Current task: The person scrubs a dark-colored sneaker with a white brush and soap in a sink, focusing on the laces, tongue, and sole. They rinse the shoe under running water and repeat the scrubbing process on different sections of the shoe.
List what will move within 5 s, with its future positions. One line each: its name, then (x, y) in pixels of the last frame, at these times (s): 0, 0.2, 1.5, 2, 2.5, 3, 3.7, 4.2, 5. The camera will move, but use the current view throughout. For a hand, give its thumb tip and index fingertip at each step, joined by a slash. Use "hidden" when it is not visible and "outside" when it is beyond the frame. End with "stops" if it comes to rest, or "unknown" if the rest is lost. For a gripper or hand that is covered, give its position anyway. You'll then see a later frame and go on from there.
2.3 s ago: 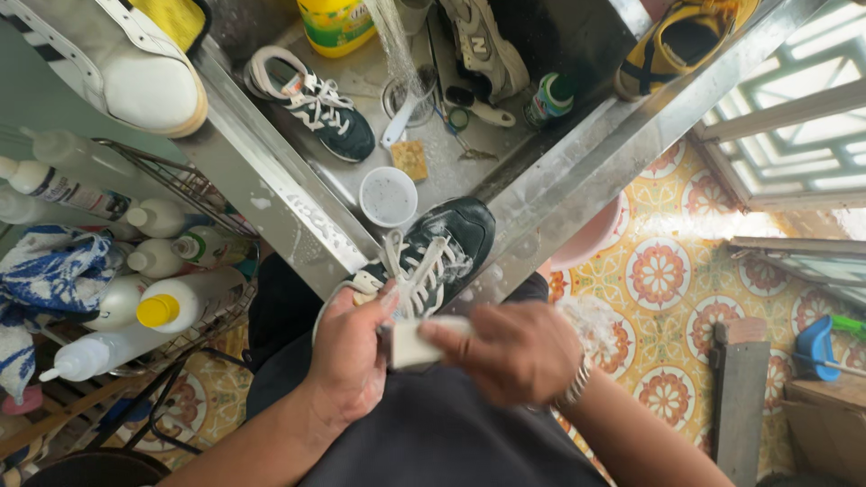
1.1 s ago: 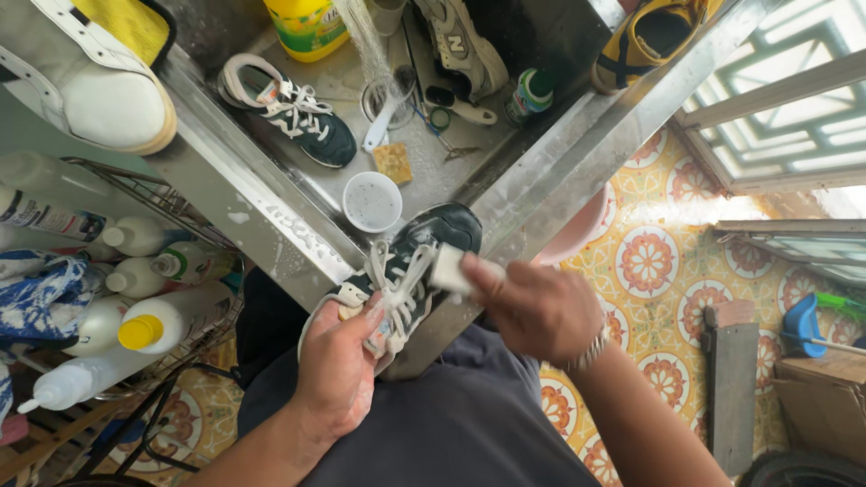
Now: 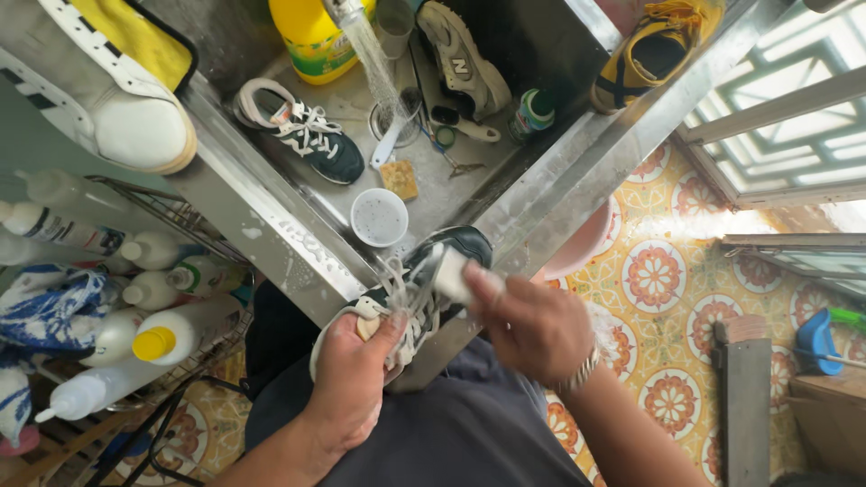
dark green sneaker with white laces: (410, 294) (408, 296) (401, 277) (405, 277) (403, 275) (418, 268) (420, 260) (404, 273) (408, 271)
white scrub brush: (460, 277) (455, 271) (475, 261) (467, 275) (449, 294) (437, 317) (475, 295) (494, 269) (442, 290)
left hand: (398, 316)/(404, 312) (404, 322)/(409, 317) (414, 327)/(414, 327) (418, 324)/(415, 330) (418, 323)/(416, 323) (425, 319)/(425, 316) (431, 311)/(431, 294) (405, 307)/(408, 290) (356, 286)/(409, 273)
right hand: (467, 321)/(454, 282) (474, 316)/(456, 276) (481, 301)/(478, 260) (483, 305)/(476, 264) (482, 313)/(475, 274) (475, 322)/(467, 291) (494, 323)/(485, 297) (497, 311)/(491, 272) (468, 325)/(446, 291)

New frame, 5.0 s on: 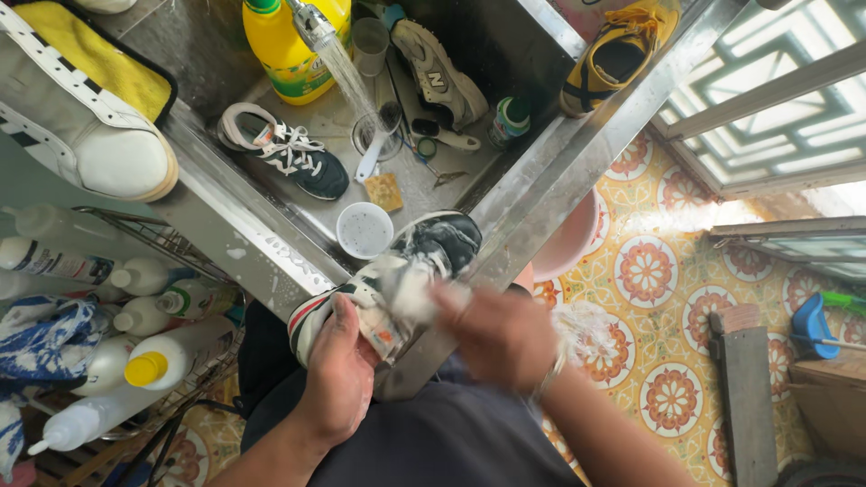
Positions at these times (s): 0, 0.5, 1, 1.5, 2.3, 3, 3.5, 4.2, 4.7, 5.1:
dark green sneaker with white laces: (390, 280) (385, 276) (383, 136) (373, 118) (382, 74) (388, 47) (411, 4) (406, 18) outside outside
white scrub brush: (422, 296) (467, 244) (500, 163) (431, 112) (422, 92) (423, 72) (457, 35) (475, 26) (432, 143) (442, 162)
left hand: (339, 298)/(391, 282) (330, 292)/(387, 272) (342, 152)/(360, 146) (347, 116)/(360, 113) (355, 79)/(365, 80) (312, 52)/(377, 47) (333, 33)/(365, 73) (368, 33)/(415, 52) (338, 23)/(370, 24) (370, 44)/outside
right hand: (451, 329)/(425, 297) (478, 278)/(469, 238) (462, 170)/(478, 176) (401, 115)/(413, 125) (388, 103)/(391, 95) (382, 84)/(387, 67) (401, 72)/(415, 37) (427, 61)/(440, 24) (429, 163)/(433, 136) (383, 232)/(379, 233)

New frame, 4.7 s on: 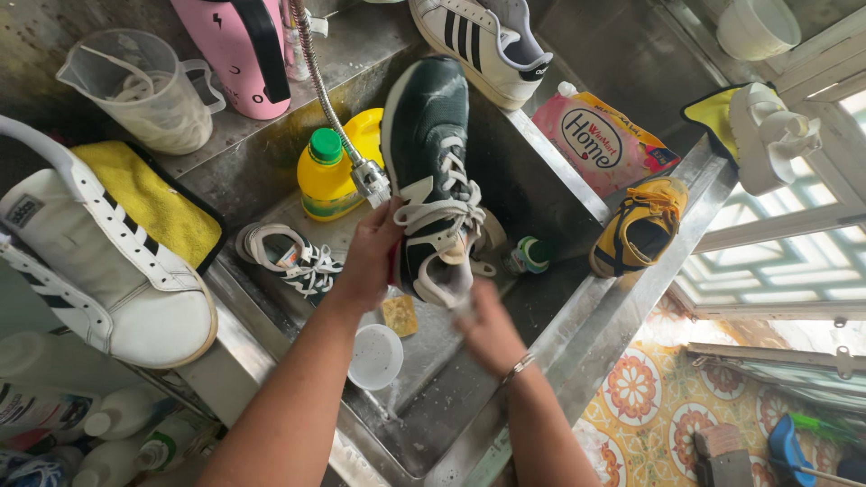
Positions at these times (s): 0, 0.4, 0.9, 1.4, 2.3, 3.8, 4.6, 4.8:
dark green sneaker with white laces: (433, 183) (449, 194) (457, 208) (441, 298) (471, 365) (480, 380) (489, 371) (478, 366)
white scrub brush: (463, 295) (477, 322) (499, 365) (527, 420) (489, 423) (487, 476) (485, 461) (483, 461)
left hand: (398, 205)/(424, 201) (435, 239)/(408, 173) (432, 238)/(419, 191) (414, 301)/(434, 299) (454, 361)/(462, 367) (453, 388)/(454, 360) (456, 378)/(460, 367) (448, 371)/(461, 372)
right hand: (459, 315)/(463, 286) (400, 374)/(393, 372) (381, 375)/(379, 363) (544, 461)/(530, 417) (502, 448)/(493, 422) outside/(487, 482) outside/(491, 463) (505, 450)/(500, 431)

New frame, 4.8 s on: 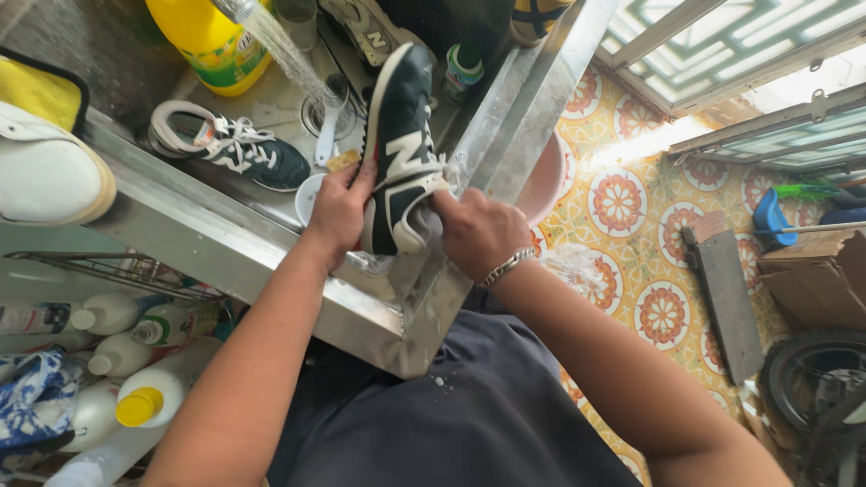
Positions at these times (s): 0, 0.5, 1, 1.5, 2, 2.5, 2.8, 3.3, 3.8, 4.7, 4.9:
dark green sneaker with white laces: (405, 152) (413, 158) (408, 161) (409, 167) (410, 173) (412, 178) (415, 174) (429, 187) (431, 190) (220, 95) (223, 117)
white scrub brush: (428, 234) (425, 236) (422, 241) (439, 213) (431, 223) (419, 233) (430, 256) (433, 275) (433, 284) (446, 148) (438, 146)
left hand: (371, 157)/(394, 167) (379, 162)/(393, 172) (374, 160)/(396, 174) (378, 167)/(401, 180) (380, 166)/(402, 184) (381, 168)/(403, 184) (381, 175)/(386, 156) (391, 186)/(394, 149) (393, 186)/(398, 149) (239, 149)/(257, 117) (237, 167)/(257, 133)
right hand: (447, 221)/(441, 208) (452, 263)/(439, 239) (449, 263)/(433, 243) (465, 232)/(441, 218) (452, 233)/(440, 222) (448, 244)/(431, 232) (448, 270)/(440, 258) (441, 286)/(437, 279) (438, 304)/(436, 288) (447, 190)/(445, 159) (355, 204)/(341, 178)

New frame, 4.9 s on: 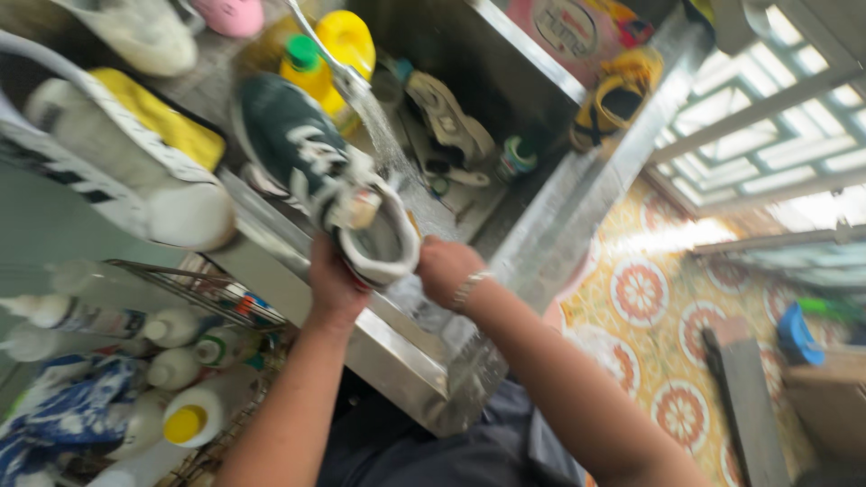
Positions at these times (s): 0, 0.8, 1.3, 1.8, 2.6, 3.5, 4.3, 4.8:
dark green sneaker with white laces: (322, 176) (352, 225) (450, 375) (449, 389) (446, 401) stops
white scrub brush: (502, 231) (474, 219) (515, 284) (472, 304) (518, 319) (467, 303) (459, 322) (468, 328)
left hand: (323, 220)/(345, 192) (381, 270)/(366, 220) (437, 347)/(413, 325) (386, 349)/(380, 332) (443, 261)/(461, 292) (445, 307)/(453, 285) (439, 301)/(453, 286) (445, 305)/(454, 287)
right hand: (411, 264)/(403, 237) (498, 249)/(485, 219) (534, 310)/(528, 287) (490, 348)/(482, 306) (542, 338)/(558, 310) (531, 249)/(510, 275) (504, 241)/(481, 272) (500, 260)/(515, 256)

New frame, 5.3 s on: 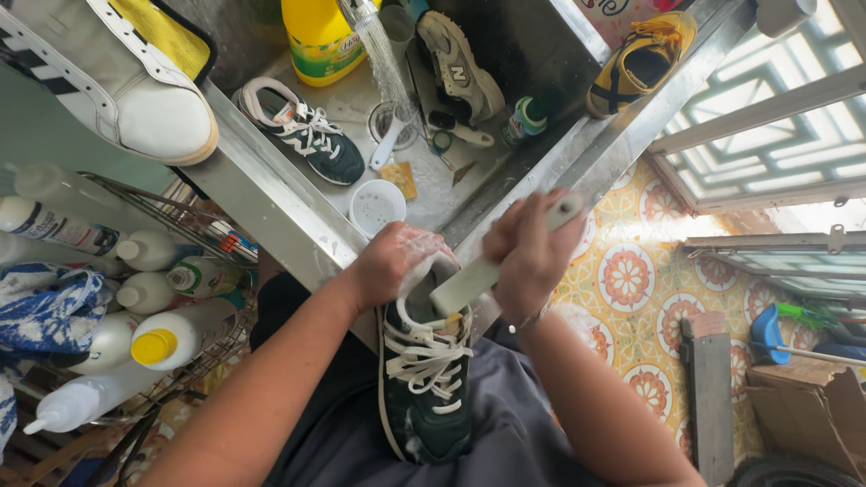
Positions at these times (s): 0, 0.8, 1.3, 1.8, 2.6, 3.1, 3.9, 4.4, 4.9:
dark green sneaker with white laces: (425, 363) (425, 369) (435, 345) (442, 345) (431, 358) (440, 357) (445, 359) (436, 350) (431, 351)
white scrub brush: (484, 271) (498, 281) (539, 247) (501, 298) (454, 344) (444, 360) (504, 275) (492, 264) (469, 248)
left hand: (433, 271)/(444, 256) (437, 267)/(452, 266) (463, 268)/(466, 252) (478, 340)/(461, 284) (446, 370)/(445, 309) (453, 374)/(452, 311) (457, 315)/(449, 282) (428, 261)/(445, 220) (435, 252)/(444, 236)
right hand: (520, 209)/(531, 219) (538, 224)/(542, 233) (610, 247)/(602, 246) (521, 337)/(533, 287) (493, 348)/(482, 305) (502, 350)/(486, 311) (507, 306)/(506, 287) (507, 286)/(510, 251) (470, 271)/(464, 240)

